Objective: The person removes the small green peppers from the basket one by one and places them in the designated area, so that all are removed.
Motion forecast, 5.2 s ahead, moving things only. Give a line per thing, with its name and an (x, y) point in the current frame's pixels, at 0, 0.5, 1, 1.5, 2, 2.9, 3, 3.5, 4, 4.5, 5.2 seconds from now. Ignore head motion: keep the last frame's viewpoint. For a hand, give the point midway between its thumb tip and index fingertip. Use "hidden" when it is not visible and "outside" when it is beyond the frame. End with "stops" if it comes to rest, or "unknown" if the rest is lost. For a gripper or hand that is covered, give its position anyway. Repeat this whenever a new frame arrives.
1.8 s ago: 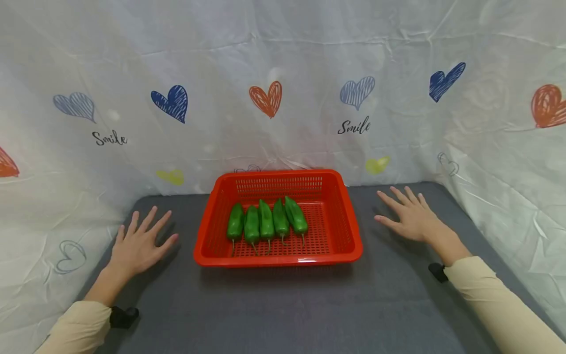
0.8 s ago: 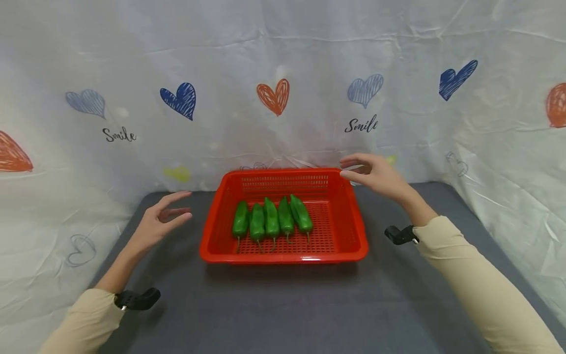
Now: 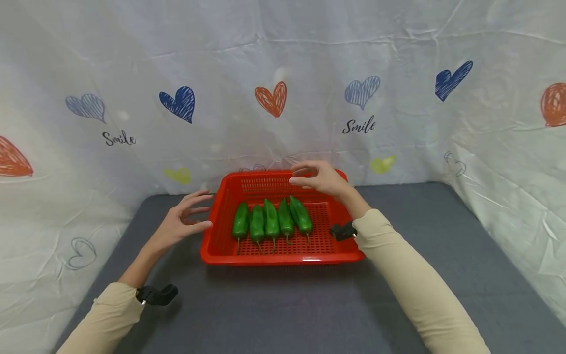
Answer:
small green pepper: (301, 215) (301, 215) (301, 215) (301, 215) (301, 215) (302, 216) (302, 216) (302, 207) (303, 198) (310, 190) (328, 189)
left hand: (207, 210) (213, 214) (214, 219) (215, 225) (213, 232) (211, 238) (211, 238) (219, 227) stops
right hand: (289, 176) (284, 184) (284, 190) (286, 194) (287, 195) (286, 203) (286, 202) (288, 192) (290, 182) (297, 172) (318, 170)

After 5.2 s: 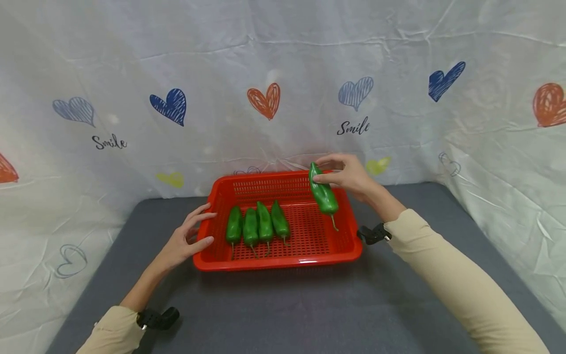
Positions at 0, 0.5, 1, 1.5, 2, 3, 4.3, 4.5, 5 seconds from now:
small green pepper: (323, 192) (338, 191) (356, 190) (375, 195) (374, 207) (363, 210) stops
right hand: (313, 172) (329, 171) (349, 169) (370, 175) (367, 189) (357, 193) (371, 191) (376, 187) (369, 177)

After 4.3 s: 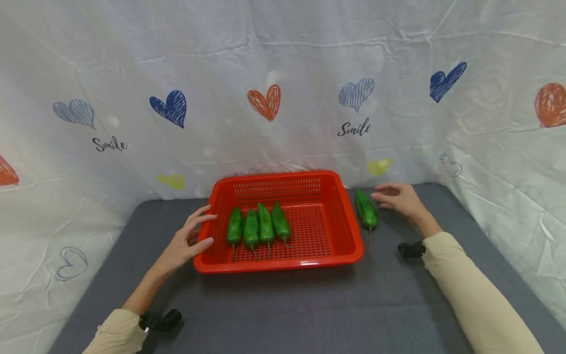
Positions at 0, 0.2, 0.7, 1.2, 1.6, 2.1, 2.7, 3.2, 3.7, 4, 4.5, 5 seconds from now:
right hand: (372, 193) (377, 188) (370, 178) (354, 169) (335, 162) (311, 160) (287, 167) (274, 178) (270, 187) (270, 191) (274, 198) (273, 203)

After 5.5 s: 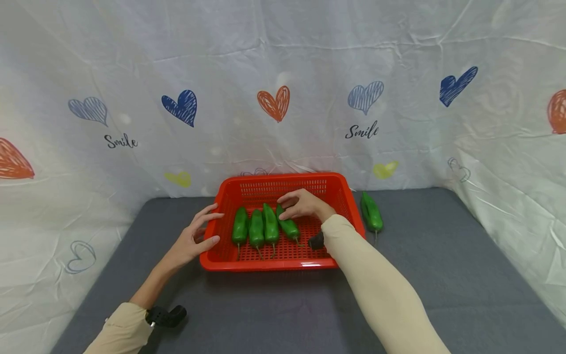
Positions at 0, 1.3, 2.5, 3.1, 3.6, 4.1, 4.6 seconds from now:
small green pepper: (288, 223) (288, 224) (283, 206) (286, 197) (296, 191) (312, 189) (330, 187)
right hand: (277, 210) (275, 211) (273, 190) (278, 179) (289, 173) (306, 170) (325, 168)

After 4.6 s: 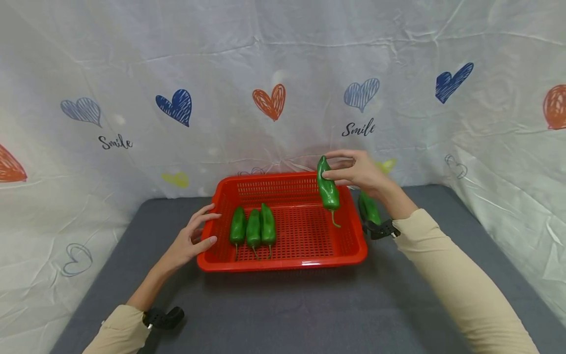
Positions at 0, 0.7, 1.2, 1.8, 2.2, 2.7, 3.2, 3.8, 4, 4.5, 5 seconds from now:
small green pepper: (327, 186) (358, 190) (374, 196) (385, 201) (387, 205) (385, 208) stops
right hand: (322, 166) (353, 169) (370, 175) (381, 183) (383, 188) (380, 193) (381, 195) (387, 183) (381, 178) (359, 172) (335, 164)

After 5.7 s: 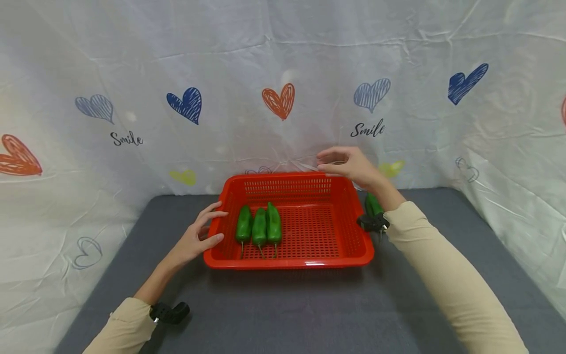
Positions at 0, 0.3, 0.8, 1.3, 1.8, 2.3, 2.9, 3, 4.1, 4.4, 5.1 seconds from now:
right hand: (317, 164) (304, 165) (288, 171) (279, 180) (273, 189) (274, 199) (273, 204) (272, 204) (267, 208) (267, 208) (269, 203)

